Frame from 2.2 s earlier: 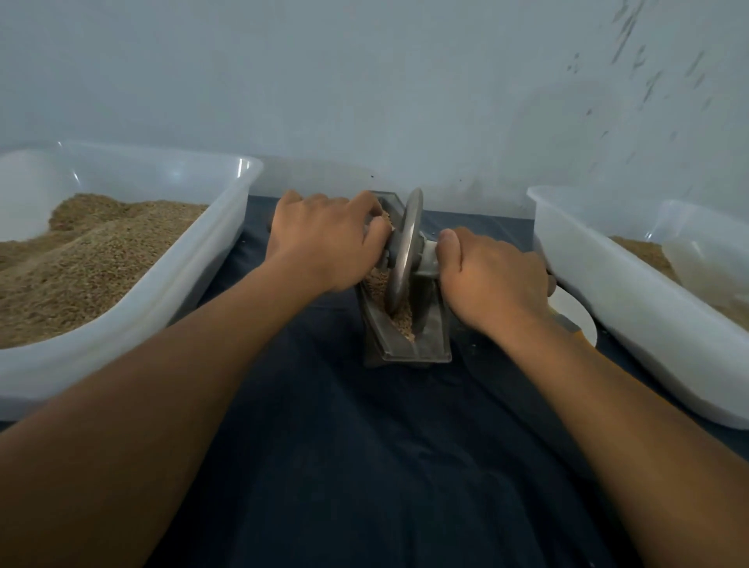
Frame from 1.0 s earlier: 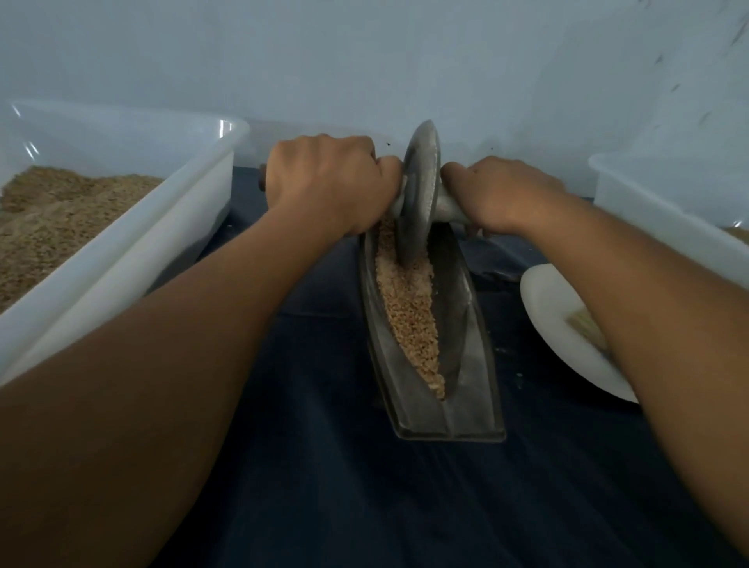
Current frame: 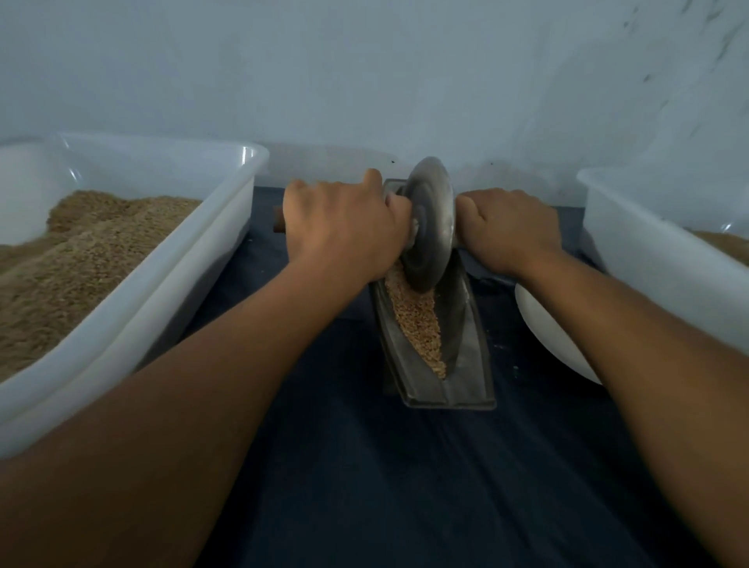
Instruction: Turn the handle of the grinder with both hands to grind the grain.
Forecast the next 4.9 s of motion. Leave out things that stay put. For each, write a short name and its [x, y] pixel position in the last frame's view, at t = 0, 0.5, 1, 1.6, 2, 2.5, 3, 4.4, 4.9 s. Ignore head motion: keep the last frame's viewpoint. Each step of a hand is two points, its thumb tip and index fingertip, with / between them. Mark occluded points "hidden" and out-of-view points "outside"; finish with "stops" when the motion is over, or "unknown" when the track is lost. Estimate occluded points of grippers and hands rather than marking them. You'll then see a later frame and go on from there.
metal grinding wheel with axle handles: [427, 225] [427, 243] [432, 260] [445, 268] [438, 269] [425, 246] [421, 223] [427, 242] [429, 260]
left hand: [393, 186]/[365, 201] [391, 202]/[370, 211] [399, 211]/[374, 197] [399, 204]/[370, 201] [388, 215]/[362, 227] [388, 196]/[365, 194] [389, 182]/[363, 197] [387, 201]/[361, 212] [384, 213]/[368, 221]
right hand: [463, 197]/[477, 233] [478, 210]/[481, 246] [488, 217]/[500, 267] [515, 217]/[532, 280] [500, 223]/[507, 275] [467, 209]/[483, 257] [443, 191]/[462, 242] [474, 210]/[487, 250] [494, 218]/[506, 263]

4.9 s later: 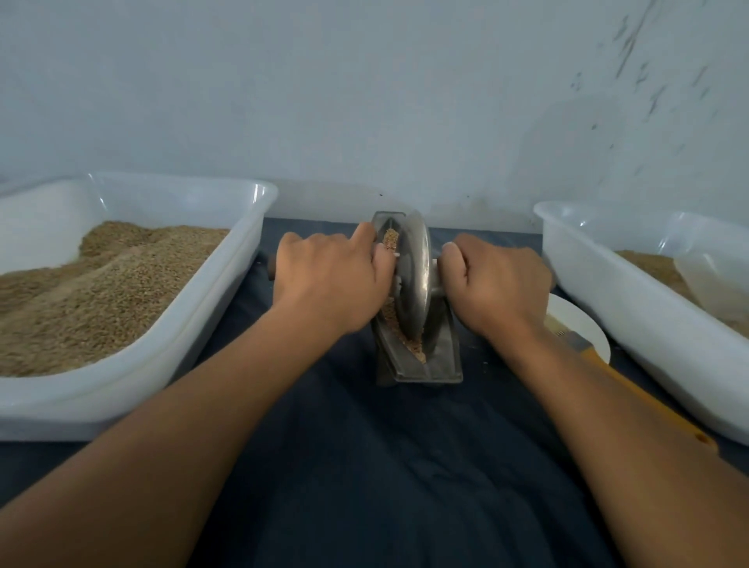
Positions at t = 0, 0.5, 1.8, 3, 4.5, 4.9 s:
metal grinding wheel with axle handles: [413, 275] [417, 273] [415, 278] [402, 268] [409, 243] [409, 252]
left hand: [378, 238]/[364, 245] [388, 235]/[365, 224] [372, 230]/[356, 217] [364, 237]/[352, 247] [383, 208]/[364, 212] [377, 220]/[358, 232]
right hand: [463, 241]/[474, 277] [475, 233]/[479, 269] [471, 235]/[478, 273] [439, 230]/[442, 251] [427, 218]/[435, 243] [440, 222]/[445, 253]

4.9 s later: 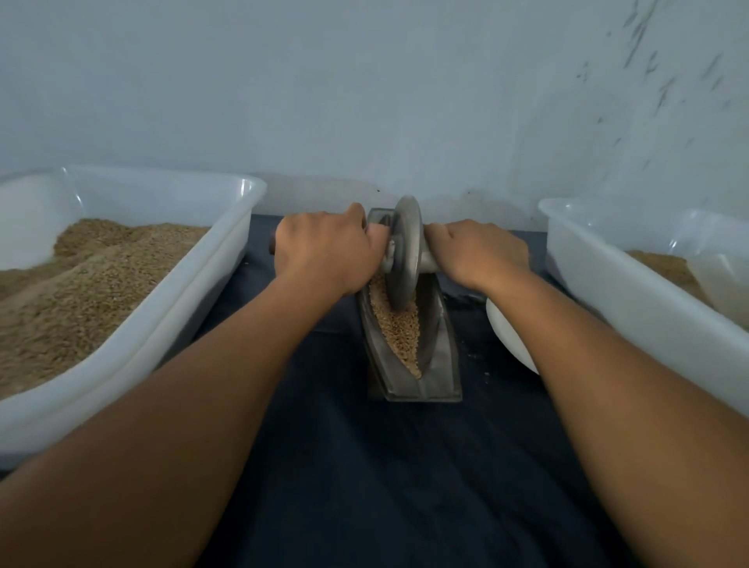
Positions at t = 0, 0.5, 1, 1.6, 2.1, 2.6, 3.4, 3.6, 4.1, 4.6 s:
metal grinding wheel with axle handles: [405, 253] [409, 268] [413, 280] [408, 289] [399, 279] [400, 259] [395, 236] [393, 239] [406, 258] [408, 277]
left hand: [370, 218]/[350, 231] [373, 233]/[349, 242] [376, 244]/[357, 253] [372, 259]/[360, 256] [365, 251]/[344, 264] [365, 226]/[347, 240] [359, 208]/[345, 226] [356, 213]/[341, 235] [370, 229]/[351, 241] [371, 244]/[362, 253]
right hand: [438, 220]/[443, 254] [453, 239]/[451, 266] [465, 255]/[470, 288] [465, 255]/[471, 298] [444, 240]/[445, 274] [435, 219]/[429, 233] [418, 210]/[438, 245] [416, 208]/[439, 240] [439, 226]/[444, 255] [454, 245]/[460, 282]

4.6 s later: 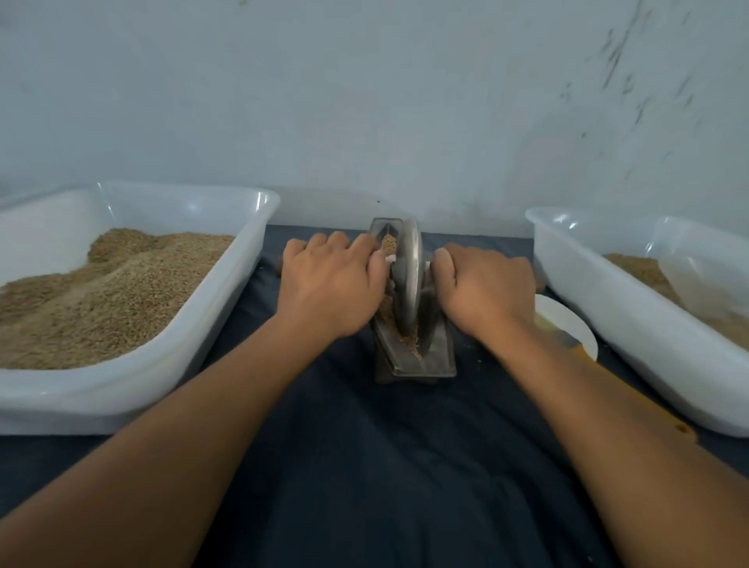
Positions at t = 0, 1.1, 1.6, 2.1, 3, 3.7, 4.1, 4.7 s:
metal grinding wheel with axle handles: [408, 276] [416, 286] [403, 276] [407, 263] [401, 241] [408, 260] [411, 275] [411, 287]
left hand: [376, 248]/[368, 257] [381, 273]/[377, 255] [373, 269]/[371, 254] [379, 247]/[372, 233] [379, 217]/[366, 235] [390, 249]/[372, 244] [392, 264]/[385, 239] [387, 271]/[366, 285]
right hand: [448, 248]/[454, 281] [453, 260]/[455, 265] [444, 257]/[439, 260] [444, 242]/[442, 261] [425, 219]/[444, 247] [438, 238]/[450, 269] [449, 252]/[455, 283] [455, 250]/[474, 293]

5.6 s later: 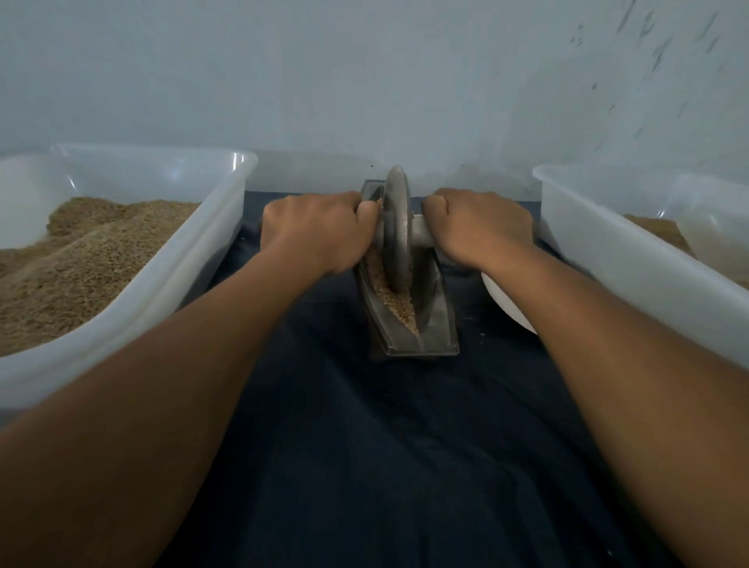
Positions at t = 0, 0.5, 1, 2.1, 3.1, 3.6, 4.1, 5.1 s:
metal grinding wheel with axle handles: [398, 231] [389, 209] [403, 205] [407, 241] [404, 238] [398, 216] [400, 204] [402, 230]
left hand: [367, 198]/[350, 226] [358, 181]/[341, 202] [378, 172]/[348, 188] [380, 206]/[359, 225] [370, 199]/[344, 234] [370, 179]/[340, 207] [372, 173]/[339, 198] [370, 193]/[346, 218]
right hand: [440, 193]/[446, 228] [421, 176]/[435, 201] [429, 183]/[431, 223] [454, 210]/[466, 252] [448, 205]/[457, 244] [431, 184]/[437, 214] [429, 175]/[442, 204] [443, 197]/[444, 227]

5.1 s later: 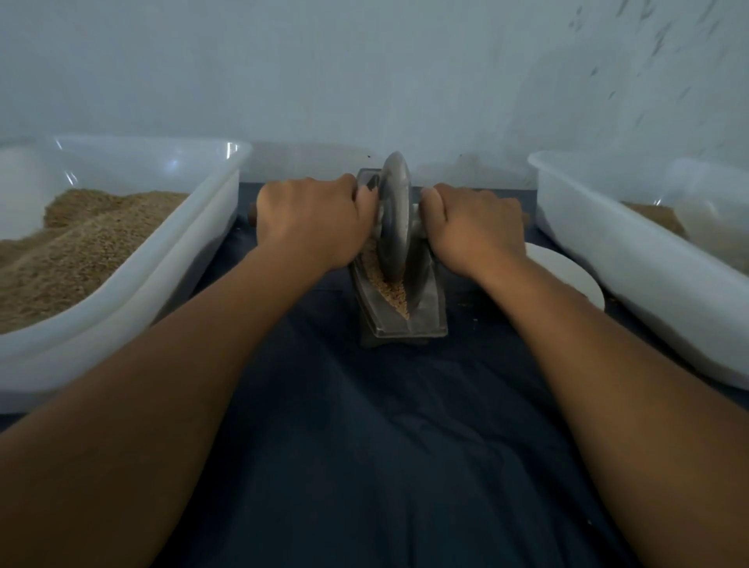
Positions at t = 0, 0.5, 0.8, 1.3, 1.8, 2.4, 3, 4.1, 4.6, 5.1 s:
metal grinding wheel with axle handles: [394, 218] [392, 230] [398, 233] [399, 235] [401, 236] [395, 228] [396, 211] [393, 185] [391, 199] [394, 214]
left hand: [361, 181]/[338, 207] [357, 191]/[337, 220] [362, 194]/[342, 223] [361, 191]/[344, 215] [364, 185]/[339, 216] [359, 188]/[347, 201] [364, 173]/[349, 181] [367, 151]/[342, 167] [360, 165]/[343, 189] [361, 178]/[343, 197]
right hand: [434, 184]/[437, 214] [440, 193]/[455, 237] [448, 193]/[462, 233] [454, 191]/[466, 234] [455, 189]/[469, 233] [443, 186]/[439, 209] [436, 176]/[433, 204] [427, 160]/[439, 188] [432, 169]/[442, 205] [438, 183]/[449, 220]

